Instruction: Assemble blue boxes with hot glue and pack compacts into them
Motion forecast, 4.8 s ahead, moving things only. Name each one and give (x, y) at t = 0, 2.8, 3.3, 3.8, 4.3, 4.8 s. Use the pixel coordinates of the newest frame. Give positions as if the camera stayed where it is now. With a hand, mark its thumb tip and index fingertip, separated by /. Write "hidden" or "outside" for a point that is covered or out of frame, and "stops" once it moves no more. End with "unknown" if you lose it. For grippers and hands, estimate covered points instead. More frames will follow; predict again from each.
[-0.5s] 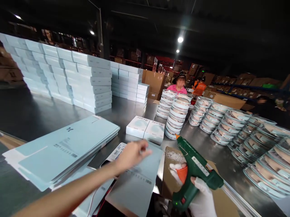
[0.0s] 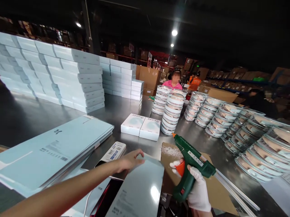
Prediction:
green hot glue gun: (191, 163) (184, 207) (186, 173) (183, 169) stops
light blue carton: (138, 190) (139, 201) (140, 209) (143, 214) outside outside
left hand: (145, 158)/(144, 156) outside/(128, 196) outside/(123, 203) outside/(121, 196) outside outside
right hand: (187, 163)/(181, 162) (180, 192)/(177, 186) (188, 165)/(185, 173) outside/(168, 177) outside/(161, 197) outside

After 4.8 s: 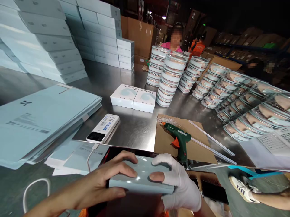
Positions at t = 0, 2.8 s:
light blue carton: (141, 180) (139, 123)
round clear-lidded compact: (177, 58) (138, 117)
left hand: (124, 190)/(133, 179) (118, 127)/(128, 121)
right hand: outside/(150, 178) (149, 130)/(151, 119)

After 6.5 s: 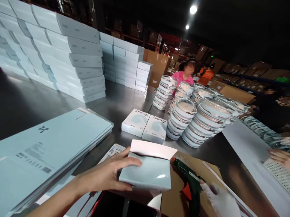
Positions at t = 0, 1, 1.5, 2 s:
light blue carton: (147, 169) (142, 168) (139, 111) (129, 110)
left hand: (128, 188)/(142, 166) (127, 152)/(132, 145) (60, 116)/(50, 114) (46, 118)/(19, 116)
right hand: (194, 180)/(197, 182) (176, 198)/(181, 161) (139, 125)/(141, 116) (136, 133)/(141, 127)

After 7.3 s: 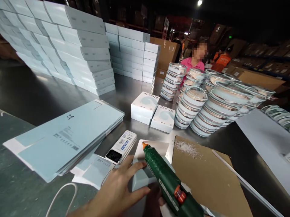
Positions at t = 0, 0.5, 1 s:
green hot glue gun: hidden (192, 184) (200, 167)
light blue carton: (147, 169) (146, 176) (151, 184)
left hand: (142, 184)/(146, 165) (136, 180)/(140, 161) (132, 194)/(142, 173)

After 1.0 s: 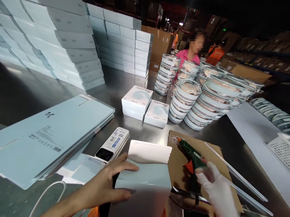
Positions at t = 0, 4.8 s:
green hot glue gun: (193, 160) (198, 163)
light blue carton: (144, 180) (142, 155)
left hand: (125, 191)/(135, 170) (132, 166)/(135, 147)
right hand: (186, 177)/(194, 155) (196, 174)/(197, 178)

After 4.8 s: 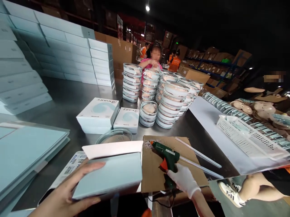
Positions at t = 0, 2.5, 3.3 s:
green hot glue gun: (168, 157) (153, 158) (153, 158)
light blue carton: (111, 172) (117, 170) (142, 116)
left hand: (98, 189)/(101, 165) (95, 190)/(83, 158) (64, 148)/(62, 135)
right hand: (172, 166)/(173, 169) (143, 175)/(143, 149) (139, 132)/(146, 119)

